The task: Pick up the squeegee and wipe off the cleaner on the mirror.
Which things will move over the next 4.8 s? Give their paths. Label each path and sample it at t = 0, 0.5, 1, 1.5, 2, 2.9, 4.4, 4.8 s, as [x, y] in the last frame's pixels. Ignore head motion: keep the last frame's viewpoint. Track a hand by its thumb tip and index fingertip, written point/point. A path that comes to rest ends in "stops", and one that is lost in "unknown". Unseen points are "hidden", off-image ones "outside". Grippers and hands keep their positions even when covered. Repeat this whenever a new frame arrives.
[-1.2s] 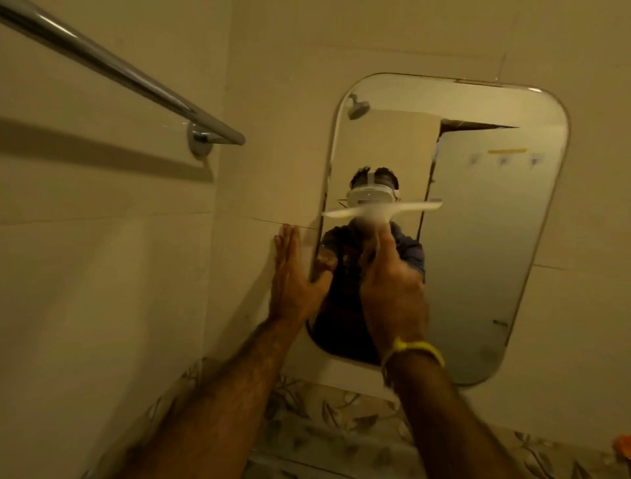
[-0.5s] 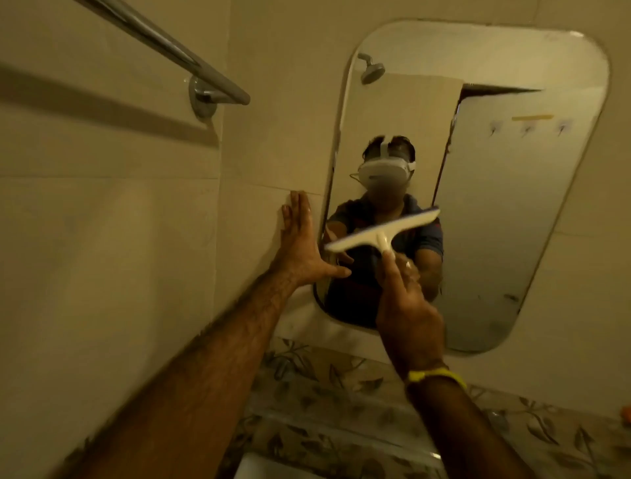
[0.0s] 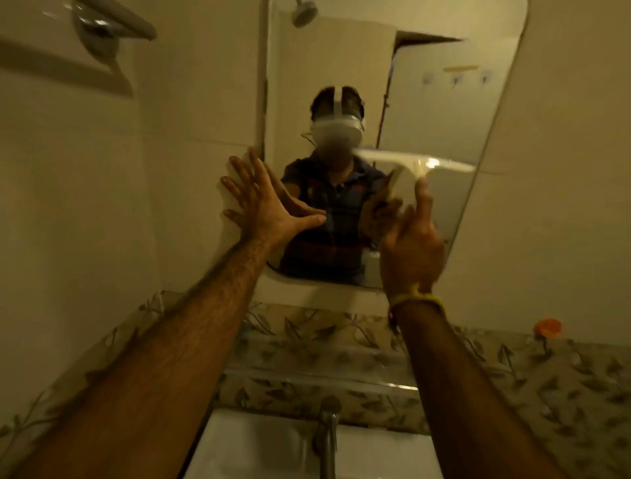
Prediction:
white squeegee: [418, 168] [444, 210] [428, 257] [433, 256] [407, 275] [371, 263] [279, 208] [293, 253]
left hand: [327, 220]/[251, 155] [330, 239]/[258, 178] [332, 240]/[263, 189] [332, 240]/[264, 191] [332, 241]/[266, 190] [307, 234]/[265, 187] [248, 258]/[218, 205] [275, 242]/[246, 211]
right hand: [406, 213]/[425, 180] [428, 249]/[455, 221] [414, 292]/[437, 266] [419, 286]/[441, 264] [395, 305]/[414, 286] [363, 294]/[380, 268] [298, 257]/[283, 215] [331, 305]/[306, 269]

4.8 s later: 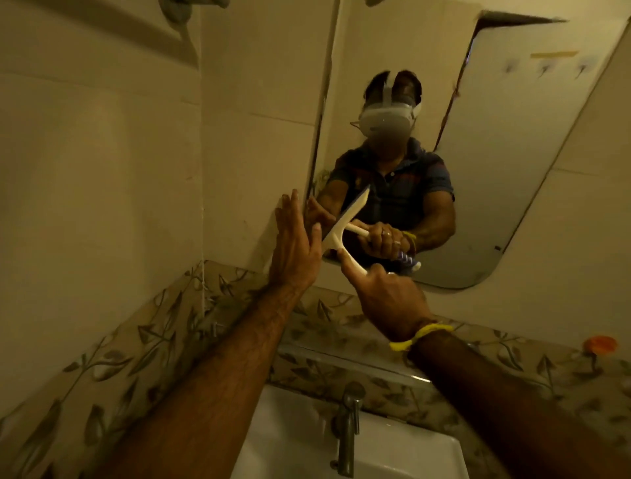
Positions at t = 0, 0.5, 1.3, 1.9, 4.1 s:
white squeegee: [336, 235] [397, 266] [560, 267] [549, 409] outside
left hand: [319, 223]/[294, 189] [363, 246]/[322, 205] [407, 267]/[371, 214] [473, 449]/[469, 401] outside
right hand: [369, 291]/[347, 252] [440, 299]/[408, 273] [579, 306]/[577, 266] [549, 455]/[560, 448] outside

